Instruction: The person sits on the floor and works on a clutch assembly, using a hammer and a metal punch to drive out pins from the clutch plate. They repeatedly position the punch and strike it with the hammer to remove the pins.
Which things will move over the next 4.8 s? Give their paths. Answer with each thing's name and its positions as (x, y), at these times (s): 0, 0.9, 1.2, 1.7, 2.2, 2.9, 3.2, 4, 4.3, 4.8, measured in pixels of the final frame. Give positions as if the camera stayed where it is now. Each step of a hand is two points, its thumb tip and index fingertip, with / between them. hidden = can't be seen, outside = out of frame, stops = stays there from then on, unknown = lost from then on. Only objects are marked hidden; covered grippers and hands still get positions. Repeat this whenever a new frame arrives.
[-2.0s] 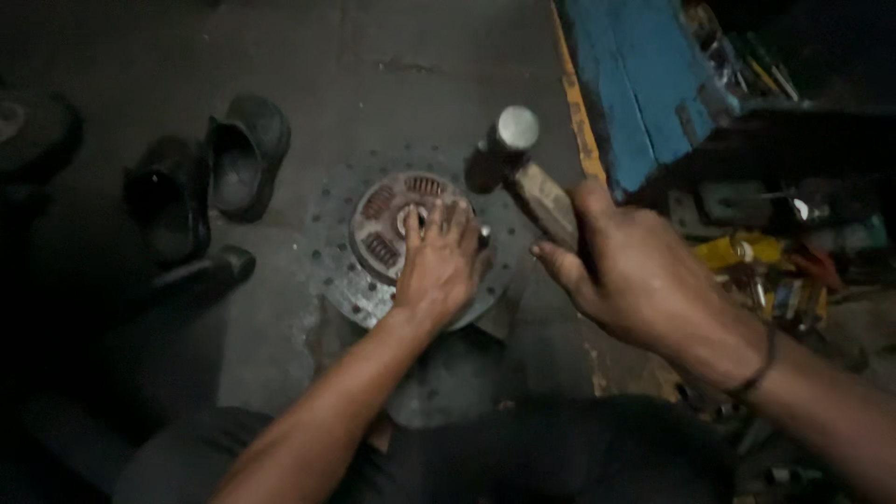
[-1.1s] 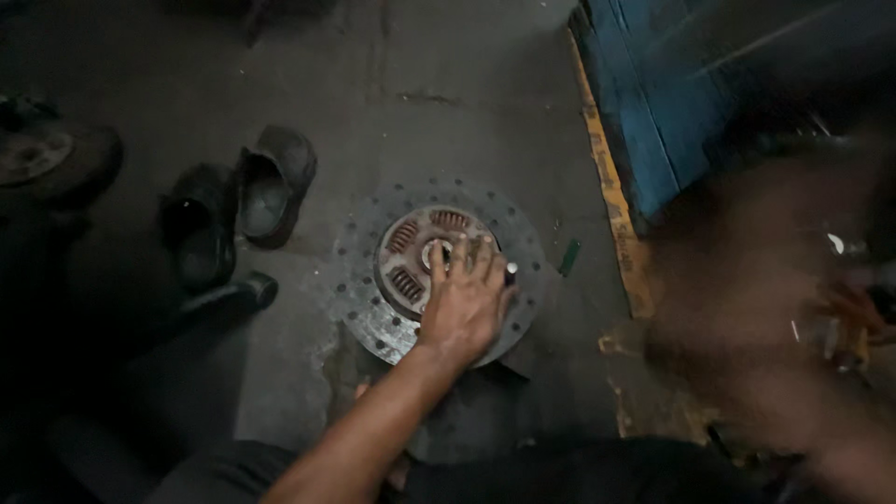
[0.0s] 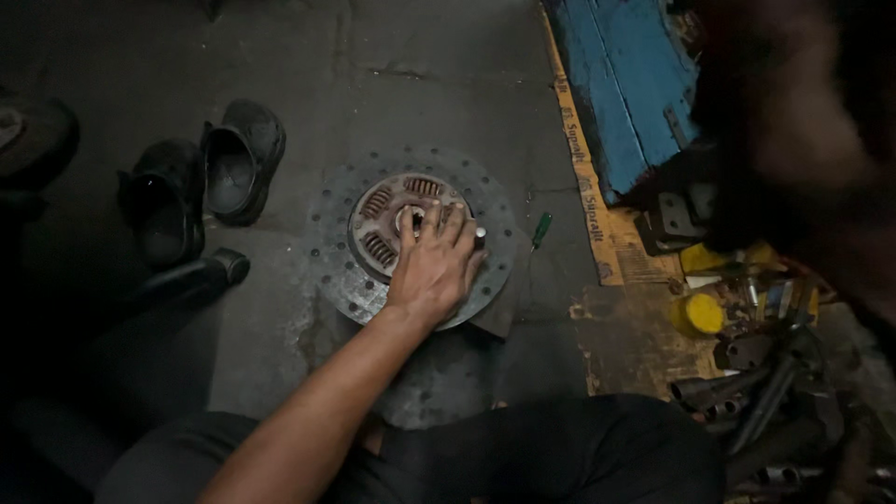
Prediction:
round clutch plate with springs: (412, 230) (412, 230) (412, 230) (412, 230) (412, 230) (412, 230) (412, 230) (298, 268) (294, 302) (329, 318)
hammer with wooden handle: hidden (551, 230) (562, 180) (571, 219) (557, 255) (568, 281) (561, 299) (556, 303) (568, 309) (572, 313)
slim metal punch: (479, 239) (479, 239) (479, 239) (479, 239) (479, 239) (479, 239) (479, 239) hidden hidden (274, 265)
left hand: (480, 257)/(470, 220) (471, 331)/(466, 216) (477, 332)/(463, 215) (472, 334)/(466, 223) (478, 331)/(472, 218) (471, 336)/(466, 223) (461, 336)/(474, 221) (256, 253)/(303, 230) (238, 280)/(280, 264) (296, 289)/(326, 283)
right hand: (641, 142)/(690, 53) (537, 264)/(572, 239) (558, 235)/(594, 184) (563, 258)/(590, 220) (543, 276)/(575, 242) (542, 287)/(562, 270) (536, 278)/(542, 278) (543, 281)/(552, 280) (550, 288)/(559, 284) (551, 296)/(563, 285)

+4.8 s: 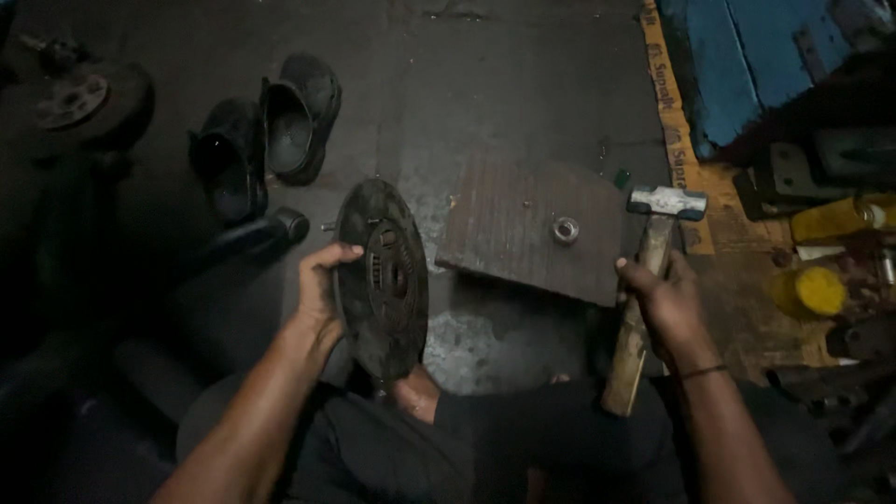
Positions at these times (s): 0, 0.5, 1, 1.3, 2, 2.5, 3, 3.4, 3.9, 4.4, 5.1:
round clutch plate with springs: (382, 280) (381, 277) (391, 277) (406, 275) (407, 289) (392, 287) (392, 284) (403, 303) (396, 311) (391, 308) (385, 307)
hammer with wooden handle: (645, 284) (648, 273) (447, 320) (519, 269) (544, 253) (544, 253) (544, 253) (543, 252) (519, 265) (418, 343) (439, 349)
left hand: (349, 251)/(379, 246) (335, 220)/(383, 222) (372, 224)/(332, 217) (395, 224)/(363, 221) (379, 230)/(358, 229) (362, 230)/(362, 247) (362, 238)/(373, 244) (360, 230)/(376, 236) (340, 241)/(344, 246) (332, 260)/(340, 263) (341, 273)/(328, 262)
right hand: (620, 265)/(636, 253) (608, 276)/(628, 263) (424, 321)/(434, 299) (506, 284)/(522, 236) (479, 275)/(495, 247) (373, 375)/(400, 315) (384, 341)/(413, 290) (525, 260)/(546, 226) (532, 270)/(544, 230) (411, 315)/(426, 286) (422, 332)/(429, 308)

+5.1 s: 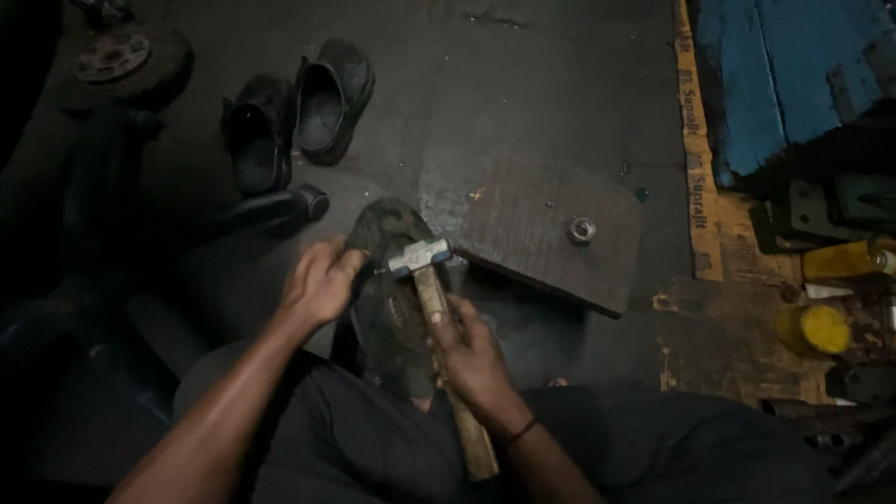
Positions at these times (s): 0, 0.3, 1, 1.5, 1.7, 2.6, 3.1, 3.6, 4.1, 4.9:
round clutch plate with springs: (393, 294) (378, 289) (379, 285) (380, 284) (388, 282) (395, 283) (398, 280) (411, 229) (409, 248) (421, 252)
hammer with wooden handle: (445, 337) (433, 319) (421, 321) (430, 318) (457, 296) (474, 333) (512, 383) hidden hidden (523, 399)
left hand: (356, 254)/(344, 243) (326, 219)/(332, 224) (325, 215)/(332, 231) (333, 224)/(337, 219) (332, 224)/(336, 227) (348, 223)/(332, 223) (349, 222)/(343, 239) (374, 218)/(366, 219) (334, 320)/(359, 299) (413, 327)/(407, 296)
right hand: (430, 320)/(438, 299) (413, 313)/(432, 276) (404, 304)/(425, 265) (401, 306)/(426, 264) (436, 288)/(462, 255) (459, 347)/(475, 300) (493, 371)/(509, 360) (419, 254)/(428, 213) (436, 262)/(446, 229) (451, 257)/(455, 229)

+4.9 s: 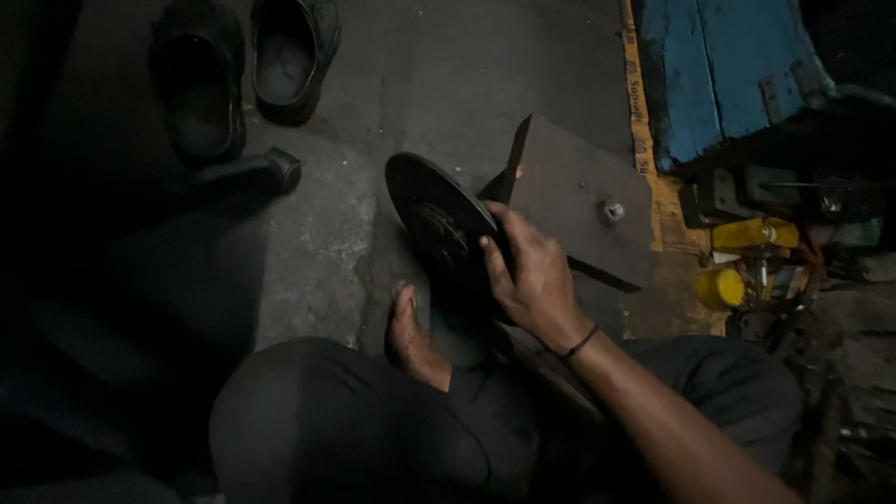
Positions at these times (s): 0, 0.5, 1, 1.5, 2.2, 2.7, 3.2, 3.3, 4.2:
round clutch plate with springs: (448, 231) (435, 234) (498, 263) (542, 242) (513, 215) (509, 216) (507, 214) (507, 214) (488, 201)
left hand: (391, 310)/(388, 278) (382, 319)/(386, 280) (185, 291)/(151, 288) (447, 168)/(442, 187) (430, 140)/(420, 161) (422, 143)/(410, 171) (419, 139)/(403, 175) (419, 132)/(402, 168) (412, 138)/(385, 142)
right hand: (486, 237)/(486, 207) (467, 273)/(474, 248) (585, 273)/(575, 260) (643, 256)/(622, 235) (591, 231)/(597, 220) (602, 227)/(602, 218) (623, 232)/(624, 219) (622, 236)/(620, 222) (578, 237)/(595, 219)

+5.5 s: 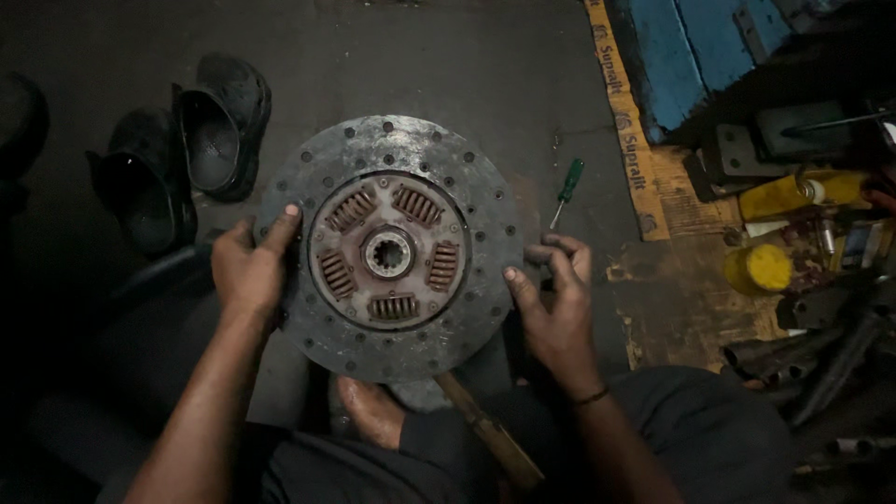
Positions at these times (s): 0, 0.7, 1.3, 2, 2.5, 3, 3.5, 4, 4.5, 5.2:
slim metal punch: hidden hidden hidden hidden (523, 188) (503, 189) (505, 191) stops
left hand: (293, 208)/(270, 219) (302, 207)/(272, 222) (300, 180)/(311, 167) (448, 166)/(444, 121) (443, 152)/(432, 120) (456, 151)/(443, 126) (466, 149)/(451, 134) (470, 153)/(459, 137) (466, 150)/(455, 136) (431, 136)/(464, 143)
right hand: (509, 273)/(527, 255) (506, 262)/(530, 231) (406, 255)/(426, 221) (462, 245)/(460, 195) (536, 200)/(532, 179) (527, 189)/(518, 183) (530, 189)/(519, 186) (532, 196)/(523, 188) (516, 211)/(530, 200) (509, 213)/(519, 196)

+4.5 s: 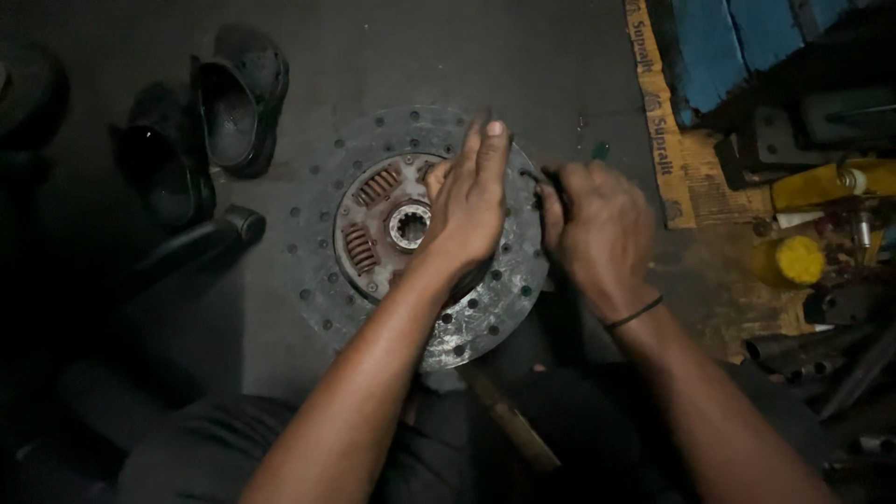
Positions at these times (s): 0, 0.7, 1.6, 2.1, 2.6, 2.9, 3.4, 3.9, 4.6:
round clutch plate with springs: (413, 234) (413, 234) (413, 234) (413, 234) (413, 234) (413, 234) (411, 234) (402, 232) (326, 204)
slim metal punch: (536, 178) (535, 177) (523, 197) hidden hidden hidden (541, 190) (541, 191) (532, 185)
left hand: (494, 128)/(479, 114) (457, 113)/(488, 122) (449, 103)/(462, 103) (448, 106)/(462, 105) (463, 114)/(480, 118) (463, 118)/(478, 120) (466, 110)/(469, 112) (276, 222)/(285, 229) (204, 169)/(213, 181)
right hand: (541, 193)/(557, 182) (533, 195)/(545, 178) (519, 203)/(538, 193) (511, 184)/(511, 173) (514, 198)/(514, 190) (518, 199)/(513, 190) (540, 198)/(556, 163) (535, 214)/(544, 171) (515, 219)/(548, 151)

